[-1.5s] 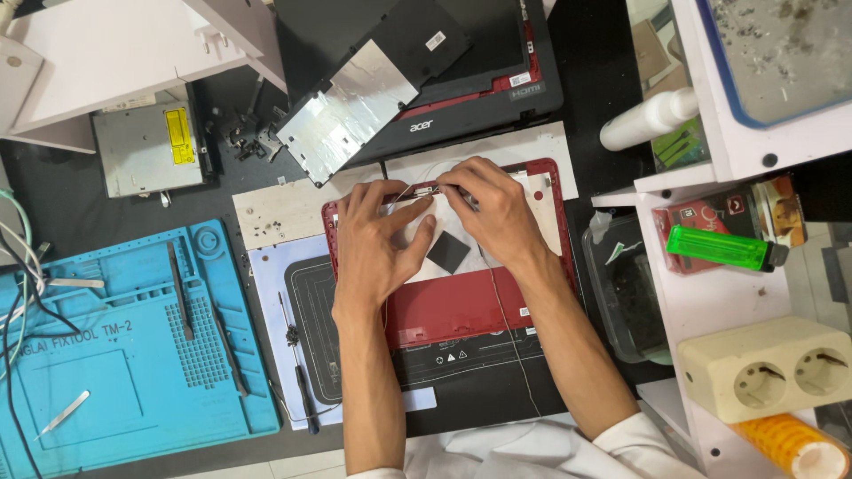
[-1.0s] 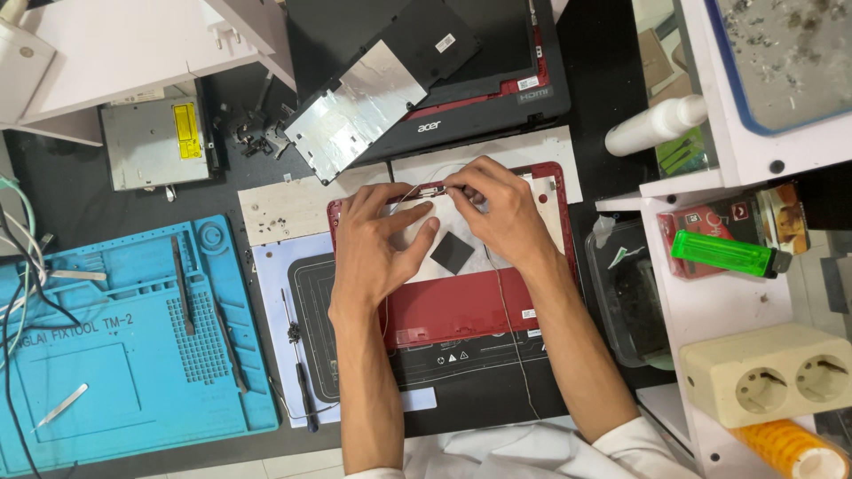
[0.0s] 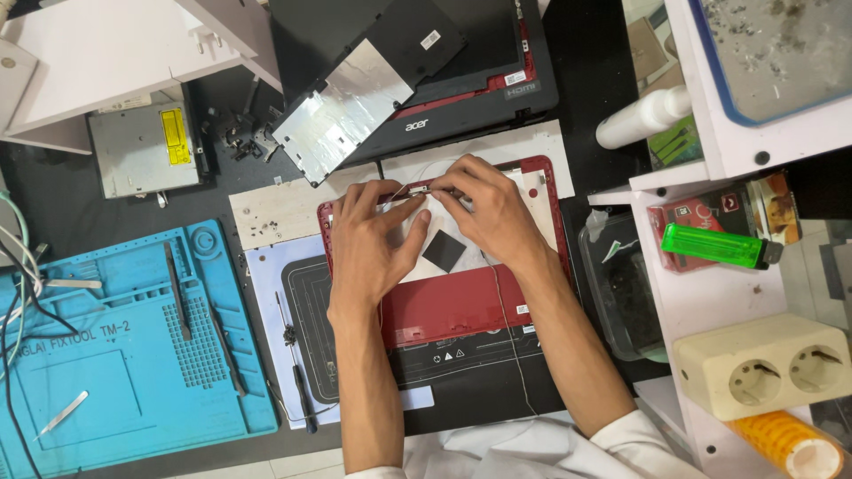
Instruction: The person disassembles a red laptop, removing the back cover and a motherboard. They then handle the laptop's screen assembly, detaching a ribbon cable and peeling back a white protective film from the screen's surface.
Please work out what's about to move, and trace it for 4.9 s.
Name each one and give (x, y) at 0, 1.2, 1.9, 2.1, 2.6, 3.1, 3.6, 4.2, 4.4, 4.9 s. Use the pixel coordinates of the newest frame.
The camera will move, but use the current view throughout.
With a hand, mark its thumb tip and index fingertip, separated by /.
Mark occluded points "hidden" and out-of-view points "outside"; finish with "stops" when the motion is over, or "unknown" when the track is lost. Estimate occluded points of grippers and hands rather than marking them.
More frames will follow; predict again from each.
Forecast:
left hand: (426, 216)/(423, 197) (425, 219)/(431, 199) (427, 220)/(429, 196) (430, 219)/(432, 194) (435, 226)/(440, 195) (444, 231)/(444, 198) (446, 230)/(445, 192) (447, 231)/(448, 193) (444, 227)/(449, 193) (441, 223)/(449, 198)
right hand: (438, 196)/(439, 189) (456, 207)/(463, 197) (455, 196)/(459, 190) (454, 203)/(459, 195) (456, 207)/(460, 199) (459, 198)/(462, 189) (474, 204)/(476, 191) (473, 213)/(477, 196) (471, 234)/(470, 205) (480, 284)/(478, 265)

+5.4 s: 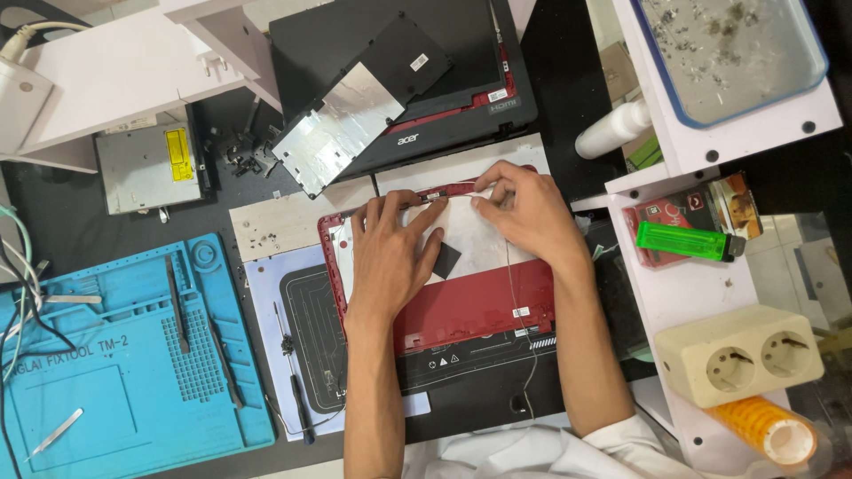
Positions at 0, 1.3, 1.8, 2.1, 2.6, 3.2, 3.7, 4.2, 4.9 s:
left hand: (436, 232)/(443, 201) (448, 237)/(447, 201) (438, 232)/(446, 201) (456, 233)/(451, 193) (458, 229)/(457, 193) (470, 226)/(466, 191) (462, 226)/(462, 196) (468, 225)/(472, 188) (467, 226)/(477, 187)
right hand: (477, 207)/(482, 195) (470, 187)/(476, 183) (478, 192)/(482, 188) (478, 193)/(482, 189) (480, 194)/(483, 186) (484, 185)/(490, 179) (488, 191)/(495, 187) (493, 195)/(501, 190) (496, 190)/(499, 186)

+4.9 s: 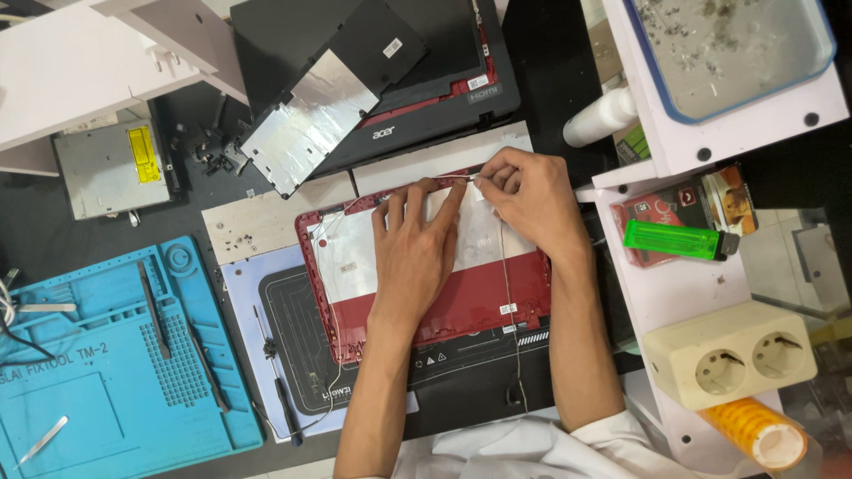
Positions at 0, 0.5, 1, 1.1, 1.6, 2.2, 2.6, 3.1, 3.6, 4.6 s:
red laptop screen back cover: (422, 259) (422, 259) (422, 259) (421, 263) (404, 273) stops
thin grey display cable: (506, 279) (508, 280) (509, 279) (507, 282) (496, 287) (499, 286) (501, 288) (501, 291) (494, 292) (529, 283)
left hand: (450, 222)/(459, 183) (451, 225)/(464, 183) (450, 222)/(459, 185) (444, 223)/(451, 189) (424, 223)/(423, 203) (464, 226)/(467, 189) (463, 226)/(467, 187) (460, 228)/(464, 191) (460, 231)/(465, 196) (463, 233)/(470, 196)
right hand: (480, 184)/(483, 180) (479, 179)/(485, 175) (486, 182)/(491, 176) (483, 186)/(489, 174) (475, 202)/(478, 175) (481, 192)/(484, 180) (485, 203)/(489, 185) (485, 197)/(486, 189) (489, 281)/(493, 270) (513, 324)/(527, 304)

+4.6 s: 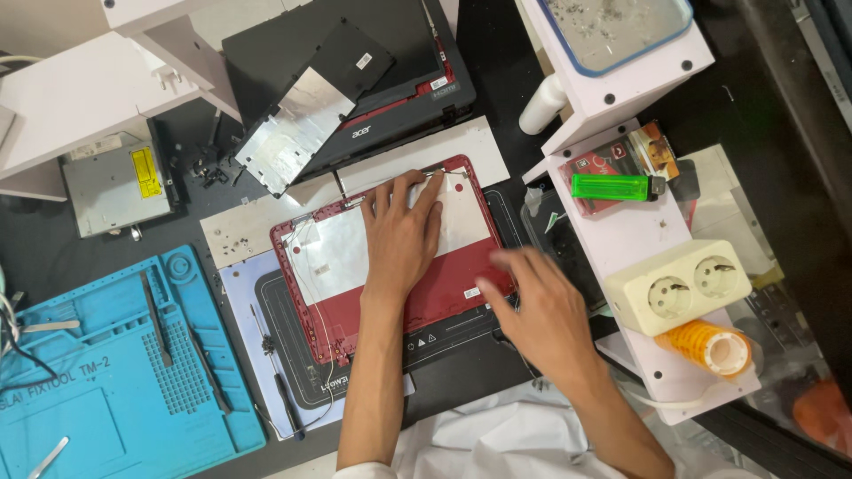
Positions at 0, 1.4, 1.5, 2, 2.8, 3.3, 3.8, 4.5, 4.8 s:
thin grey display cable: (498, 245) (494, 258) (494, 259) (494, 260) (494, 258) (498, 263) (495, 263) (486, 266) (487, 266)
left hand: (435, 209)/(438, 174) (435, 203)/(439, 168) (435, 202)/(439, 167) (433, 205)/(444, 169) (433, 210)/(439, 172) (442, 200)/(450, 171) stops
right hand: (486, 282)/(498, 263) (455, 167)/(461, 165) (455, 168)/(461, 166) (457, 171)/(461, 169) (461, 184)/(467, 163) (468, 198)/(473, 188) (469, 196)/(473, 190) (464, 197)/(473, 195) (466, 204)/(471, 191)

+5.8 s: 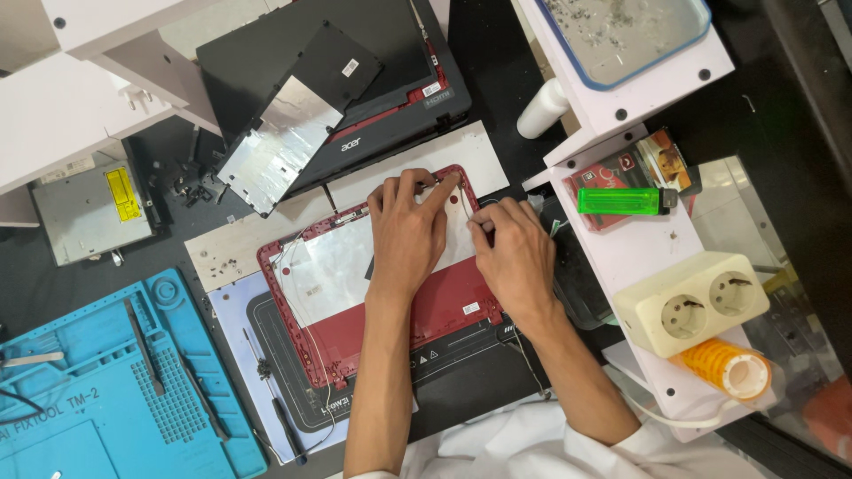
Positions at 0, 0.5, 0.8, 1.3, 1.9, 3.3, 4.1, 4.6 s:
thin grey display cable: (470, 216) (467, 214) (471, 207) (474, 203) (485, 185) (486, 183) (479, 187) (456, 158)
right hand: (472, 226)/(479, 225) (473, 223)/(482, 220) (480, 219)/(488, 213) (483, 197)/(492, 204) (494, 190)/(500, 198) (491, 188)/(499, 199) (481, 189)/(483, 191) (467, 156)/(454, 142)

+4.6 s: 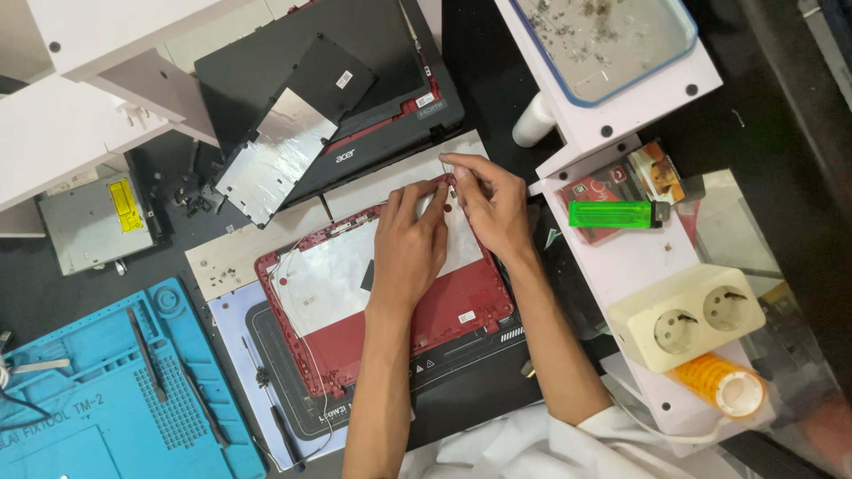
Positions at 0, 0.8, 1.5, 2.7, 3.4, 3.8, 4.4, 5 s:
thin grey display cable: (446, 172) (447, 180) hidden (473, 229) (471, 229) (463, 181) stops
right hand: (458, 170)/(444, 156) (452, 175)/(436, 151) (457, 184)/(434, 154) (486, 228)/(473, 207) (481, 235)/(474, 215) (457, 198)/(469, 188) (477, 170)/(458, 178) (481, 177)/(469, 196)

